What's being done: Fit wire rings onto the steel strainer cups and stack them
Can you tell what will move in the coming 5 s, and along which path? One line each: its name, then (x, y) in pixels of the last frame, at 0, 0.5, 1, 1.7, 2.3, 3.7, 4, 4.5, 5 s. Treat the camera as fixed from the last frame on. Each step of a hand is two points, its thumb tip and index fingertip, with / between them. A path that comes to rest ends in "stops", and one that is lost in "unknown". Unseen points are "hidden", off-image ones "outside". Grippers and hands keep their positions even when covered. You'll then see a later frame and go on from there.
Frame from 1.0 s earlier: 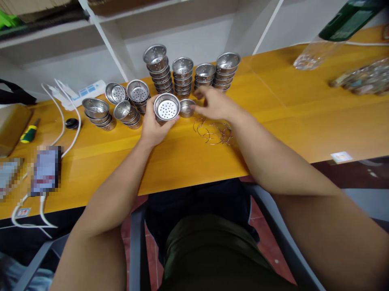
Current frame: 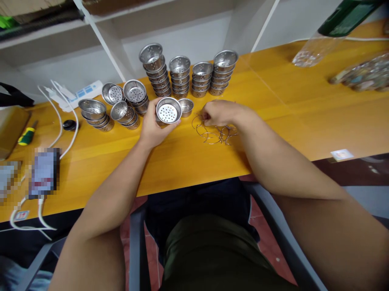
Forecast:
perforated steel strainer cup: (168, 112) (168, 111) (169, 112) (169, 113) (173, 114) (174, 117) (174, 117) (176, 118) (171, 118)
thin wire ring: hidden (205, 121) (215, 113) (197, 98) (178, 106) (180, 110) (179, 109) (180, 111) (175, 115)
left hand: (181, 125)/(164, 100) (180, 125)/(164, 100) (180, 126)/(165, 100) (181, 128)/(167, 101) (183, 132)/(170, 104) (183, 133)/(174, 108) (185, 132)/(174, 108) (187, 133)/(175, 107) (183, 126)/(175, 114)
right hand: (207, 123)/(206, 125) (207, 122)/(210, 123) (218, 115)/(213, 116) (187, 98)/(189, 98) (173, 109)/(179, 107) (174, 112)/(178, 110) (175, 112)/(178, 110) (172, 111)/(177, 110) (174, 117)/(176, 116)

